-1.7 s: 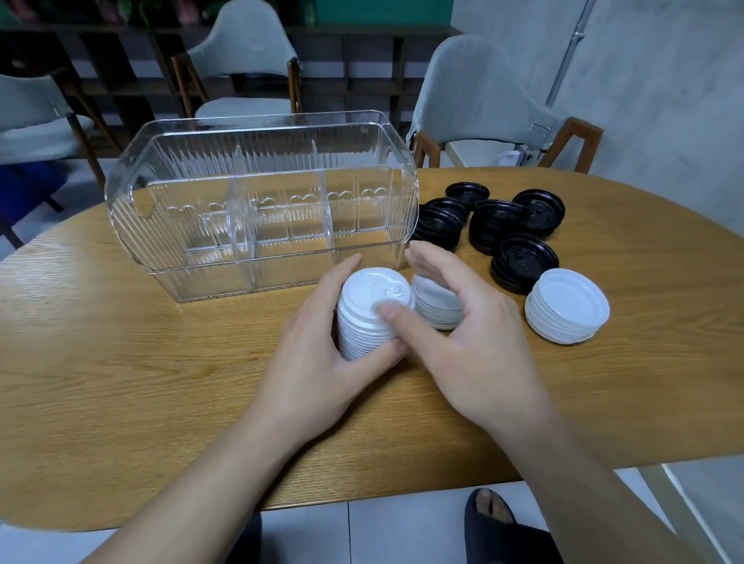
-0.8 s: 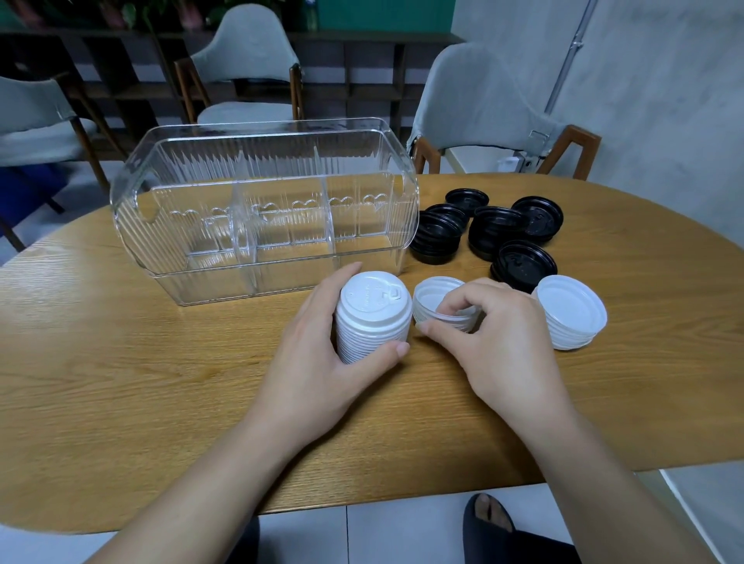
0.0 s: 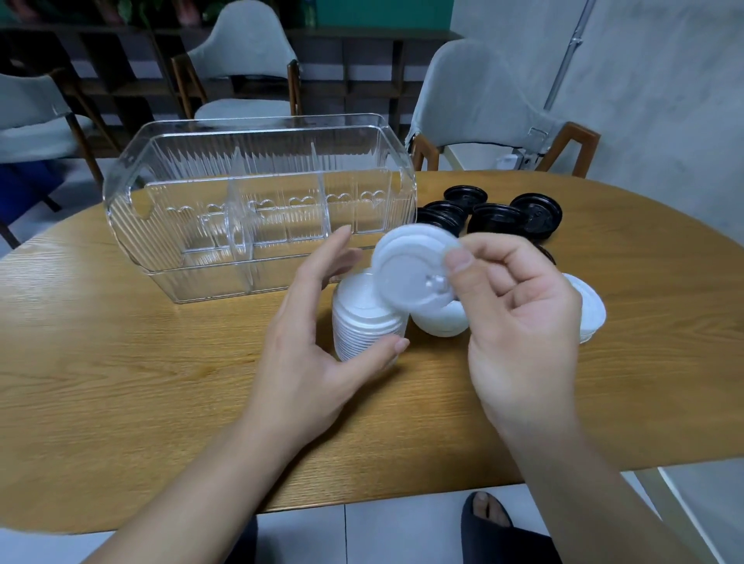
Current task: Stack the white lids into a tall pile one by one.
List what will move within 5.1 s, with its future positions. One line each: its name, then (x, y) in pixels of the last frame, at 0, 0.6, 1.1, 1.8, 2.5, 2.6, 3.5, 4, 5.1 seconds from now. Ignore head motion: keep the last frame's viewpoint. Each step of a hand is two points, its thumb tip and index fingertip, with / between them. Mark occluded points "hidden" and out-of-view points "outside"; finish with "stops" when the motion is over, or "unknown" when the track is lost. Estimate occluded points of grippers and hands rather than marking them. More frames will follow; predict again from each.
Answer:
white cup lid: (416, 269) (382, 281) (379, 290) (374, 294) (363, 287) (363, 287) (362, 288) (369, 292) (351, 301)
white cup lid: (442, 314) (442, 314) (442, 314) (442, 314) (442, 314) (443, 300) (449, 293) (437, 279) (379, 279)
left hand: (401, 342)/(341, 239) (385, 325)/(352, 256) (399, 344)/(335, 241) (399, 345)/(339, 243) (387, 331)/(348, 262) (387, 331)/(348, 262) (387, 333)/(345, 257) (397, 346)/(363, 254) (404, 344)/(347, 259)
right hand: (460, 258)/(460, 251) (389, 328)/(412, 238) (374, 315)/(395, 260) (369, 317)/(388, 263) (419, 324)/(429, 307) (423, 326)/(427, 312) (436, 299)/(444, 307) (476, 253)/(461, 244) (398, 300)/(422, 239)

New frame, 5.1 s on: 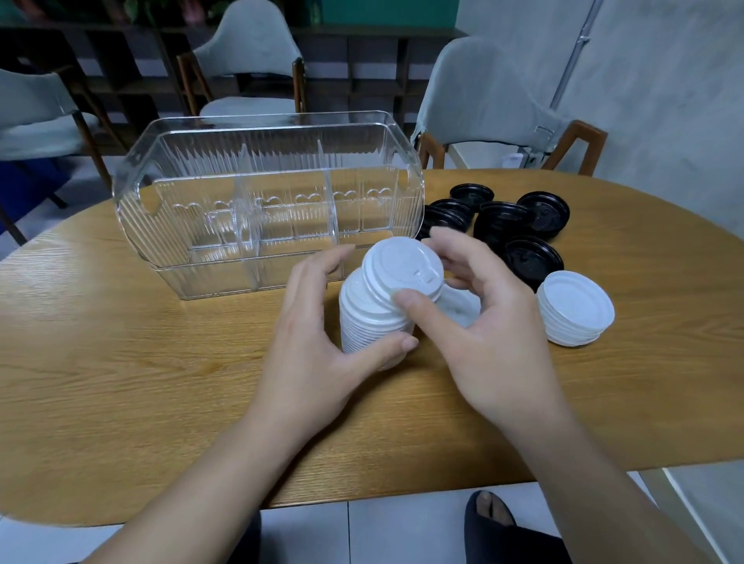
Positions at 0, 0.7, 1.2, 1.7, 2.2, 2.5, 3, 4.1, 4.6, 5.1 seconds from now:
tall stack of white lids: (372, 320) (382, 318) (382, 315) (354, 295) (352, 295) (361, 302) (359, 318) (361, 312) (376, 315) (378, 319)
white cup lid: (402, 271) (385, 293) (387, 291) (354, 268) (352, 268) (361, 274) hidden (342, 285) hidden hidden
white cup lid: (458, 306) (458, 306) (458, 306) (442, 301) (451, 268) (462, 258) (409, 300) (389, 273) (375, 281) (379, 287)
left hand: (412, 341)/(355, 256) (408, 350)/(362, 253) (409, 344)/(363, 250) (382, 314)/(333, 243) (379, 314)/(335, 242) (386, 323)/(346, 244) (417, 349)/(376, 259) (401, 330)/(359, 259) (399, 339)/(376, 264) (398, 348)/(380, 271)
right hand: (407, 297)/(431, 236) (391, 318)/(391, 265) (391, 320)/(404, 258) (437, 334)/(440, 326) (457, 285)/(459, 286) (500, 253)/(489, 228) (444, 274)/(424, 256) (397, 295)/(409, 244) (389, 314)/(385, 261) (370, 323)/(388, 263)

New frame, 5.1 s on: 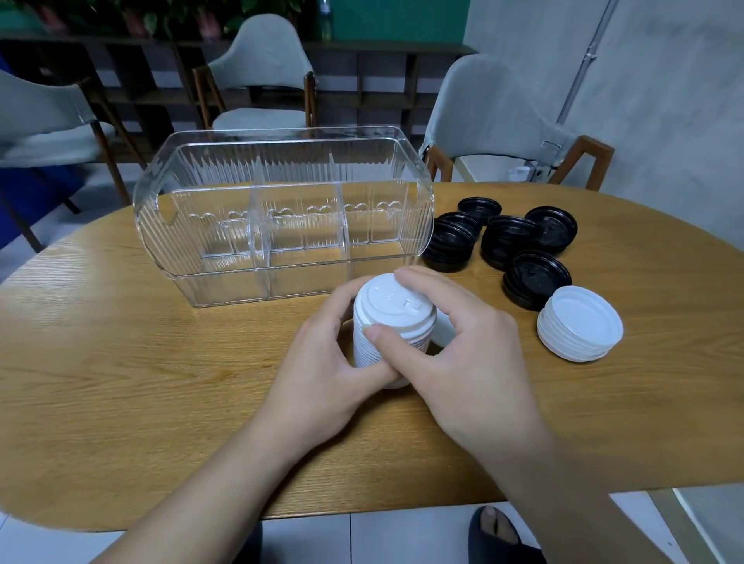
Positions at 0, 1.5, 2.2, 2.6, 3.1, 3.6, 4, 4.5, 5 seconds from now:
tall stack of white lids: (389, 331) (362, 307) (362, 308) (366, 328) (366, 328) (366, 328) (360, 318) (380, 330) (385, 329)
white cup lid: (395, 303) (363, 281) (364, 282) (367, 284) (367, 284) (367, 284) (355, 288) hidden hidden
white cup lid: (443, 328) (449, 317) (458, 299) (442, 319) (431, 332) (411, 315) (412, 288) (386, 301) (388, 300)
left hand: (407, 361)/(390, 284) (391, 322)/(348, 260) (391, 323)/(343, 256) (406, 350)/(374, 260) (430, 371)/(403, 288) (412, 351)/(377, 285) (412, 343)/(340, 252) (403, 356)/(368, 259) (404, 358)/(369, 260)
right hand: (380, 335)/(399, 276) (440, 347)/(441, 341) (456, 310)/(464, 311) (468, 290)/(448, 273) (446, 294)/(441, 288) (381, 363)/(426, 259) (405, 308)/(423, 258) (386, 327)/(387, 279) (385, 333)/(394, 279)

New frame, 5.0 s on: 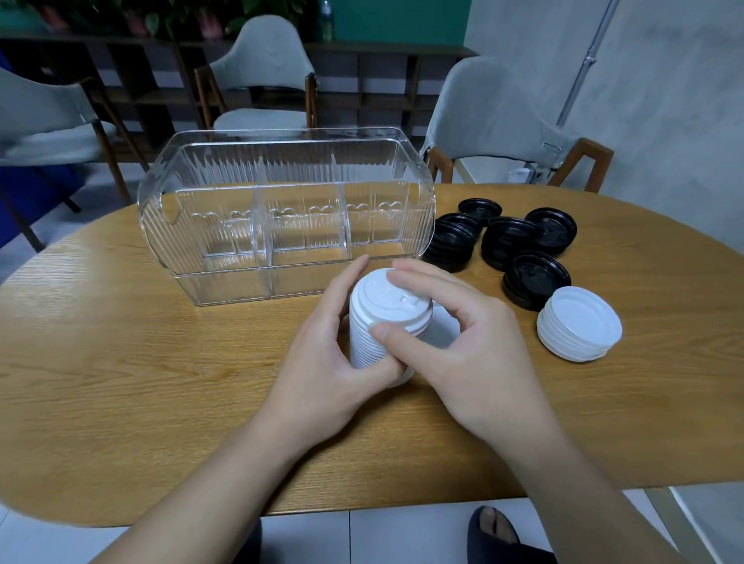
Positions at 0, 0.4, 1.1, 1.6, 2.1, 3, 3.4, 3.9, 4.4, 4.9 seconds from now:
tall stack of white lids: (387, 327) (387, 325) (352, 298) (354, 299) (372, 308) (355, 323) (366, 310) (387, 323) (395, 328) (396, 326)
white cup lid: (391, 299) (391, 297) (352, 269) (354, 270) (373, 280) (362, 265) (360, 279) hidden hidden hidden
white cup lid: (443, 326) (443, 326) (446, 320) (443, 320) (447, 333) (396, 304) (414, 273) (388, 291) (399, 297) (401, 296)
left hand: (405, 357)/(371, 260) (406, 355)/(369, 261) (380, 310)/(328, 251) (381, 313)/(331, 249) (400, 327)/(342, 246) (408, 337)/(360, 279) (404, 331)/(341, 253) (405, 342)/(385, 274) (410, 348)/(396, 279) (413, 351)/(378, 261)
right hand: (386, 332)/(396, 278) (380, 330)/(395, 277) (457, 352)/(445, 320) (440, 325)/(447, 331) (469, 298)/(453, 296) (384, 350)/(415, 261) (411, 297)/(431, 247) (397, 314)/(387, 272) (396, 324)/(399, 275) (399, 335)/(428, 258)

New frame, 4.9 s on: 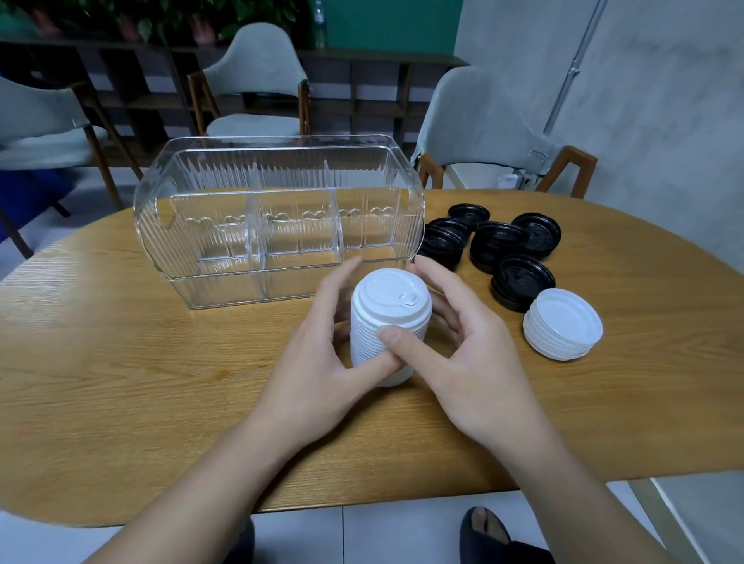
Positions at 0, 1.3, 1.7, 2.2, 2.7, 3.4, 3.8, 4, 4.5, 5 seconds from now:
tall stack of white lids: (387, 327) (438, 313) (390, 308) (371, 309) (373, 309) (354, 327) (354, 327) (354, 327) (366, 310) (375, 320)
white cup lid: (391, 297) (437, 283) (389, 279) (372, 279) (373, 280) (364, 278) (357, 276) (354, 275) hidden hidden
short stack of white lids: (563, 324) (559, 326) (471, 321) (458, 330) stops
white cup lid: (568, 316) (550, 310) (458, 306) (441, 310) (471, 280) (399, 295) (400, 309) (404, 297) (372, 274) (378, 286)
left hand: (404, 351)/(369, 264) (455, 334)/(419, 254) (406, 328)/(372, 253) (387, 331)/(356, 254) (391, 331)/(348, 238) (417, 342)/(372, 257) (391, 348)/(355, 234) (377, 333)/(336, 229) (393, 326)/(364, 273) (385, 348)/(377, 284)
right hand: (389, 335)/(417, 261) (521, 335)/(531, 321) (443, 333)/(445, 322) (425, 330)/(433, 329) (503, 273)/(487, 279) (447, 279)/(425, 267) (395, 351)/(409, 263) (400, 323)/(422, 263) (371, 287)/(380, 246) (379, 304)/(375, 258)

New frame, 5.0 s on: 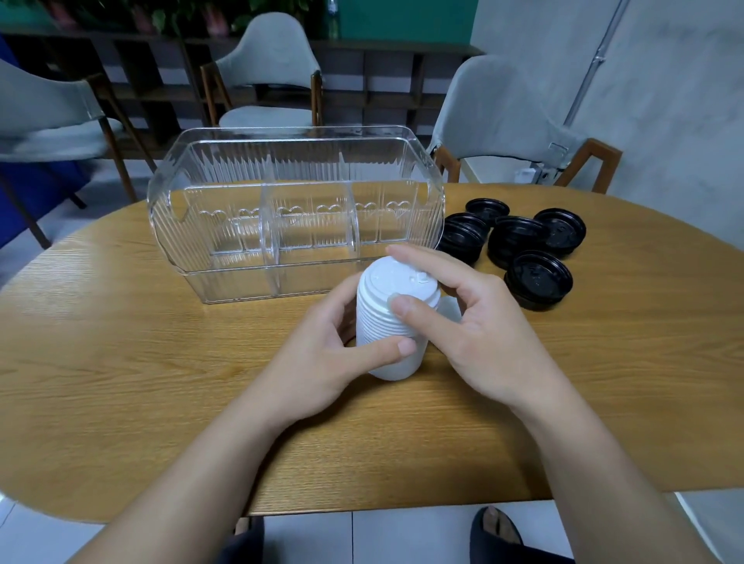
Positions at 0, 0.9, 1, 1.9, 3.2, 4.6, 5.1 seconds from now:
tall stack of white lids: (394, 320) (372, 297) (368, 294) (380, 304) (380, 333) (391, 317) (391, 317)
white cup lid: (399, 285) (373, 263) (370, 261) (381, 270) (386, 253) hidden hidden
white cup lid: (449, 307) (449, 307) (449, 307) (469, 319) (433, 315) (396, 281) (396, 281)
left hand: (403, 348)/(395, 282) (392, 316)/(361, 260) (390, 312)/(356, 258) (397, 327)/(368, 273) (452, 365)/(408, 269) (407, 328)/(385, 265) (403, 331)/(385, 268)
right hand: (399, 303)/(394, 254) (447, 303)/(459, 267) (445, 334)/(455, 305) (448, 346)/(469, 347) (475, 276)/(440, 281) (394, 305)/(394, 258) (390, 304)/(403, 255)

